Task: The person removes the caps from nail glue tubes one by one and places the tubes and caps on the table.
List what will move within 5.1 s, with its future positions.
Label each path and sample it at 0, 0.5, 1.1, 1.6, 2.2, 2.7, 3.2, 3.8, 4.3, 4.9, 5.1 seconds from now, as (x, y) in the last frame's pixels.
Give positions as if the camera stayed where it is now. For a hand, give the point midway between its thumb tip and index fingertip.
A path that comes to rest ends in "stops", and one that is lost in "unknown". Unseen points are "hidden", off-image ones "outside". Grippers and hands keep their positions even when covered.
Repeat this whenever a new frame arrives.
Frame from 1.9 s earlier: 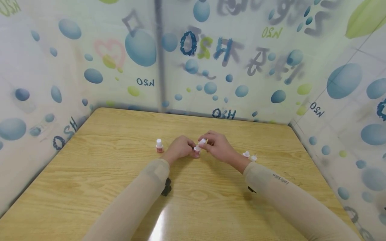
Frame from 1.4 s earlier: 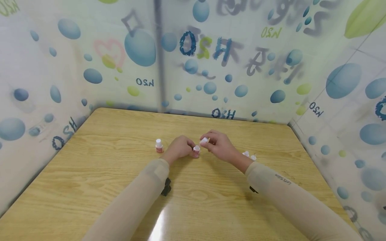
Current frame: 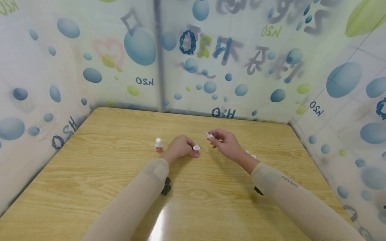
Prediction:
white glue cap with brush: (210, 137) (209, 141) (208, 144) (207, 147) (206, 149) stops
left hand: (195, 152) (195, 152) (195, 152) (195, 152) (194, 152) (195, 152) (195, 152) (195, 152) (195, 152) (188, 138) (171, 131)
right hand: (205, 136) (205, 141) (203, 146) (203, 147) (202, 150) (201, 152) (200, 154) (200, 154) (200, 153) (191, 131) (174, 132)

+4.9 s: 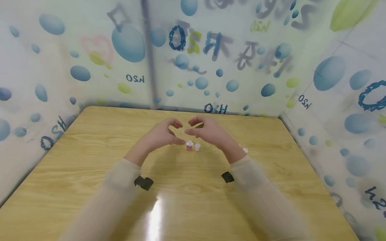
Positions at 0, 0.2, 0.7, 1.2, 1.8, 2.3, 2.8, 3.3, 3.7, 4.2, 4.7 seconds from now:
small nail glue bottle with red label: (152, 145) (152, 145) (152, 145) (151, 147) (150, 150) (152, 153) stops
white glue cap with brush: (151, 138) (151, 138) (151, 138) (150, 140) (150, 144) stops
left hand: (180, 135) (163, 129) (144, 140) (151, 145) (151, 151) (153, 152) stops
right hand: (183, 128) (166, 129) (145, 136) (146, 142) (146, 147) stops

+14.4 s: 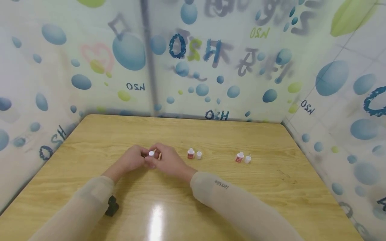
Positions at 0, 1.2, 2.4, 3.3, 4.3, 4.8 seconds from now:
white glue cap with brush: (151, 154) (152, 155) (151, 154) (155, 149) (159, 145) (163, 147)
right hand: (144, 155) (146, 159) (145, 156) (148, 151) (152, 148) (156, 147)

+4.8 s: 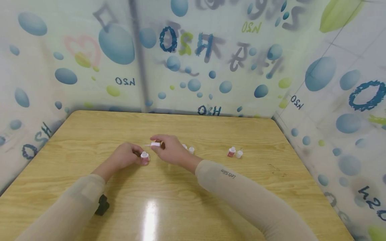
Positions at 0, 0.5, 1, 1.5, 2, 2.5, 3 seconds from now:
white glue cap with brush: (155, 144) (155, 151) (156, 154) stops
right hand: (148, 144) (150, 151) (151, 154) (150, 156) (151, 159) stops

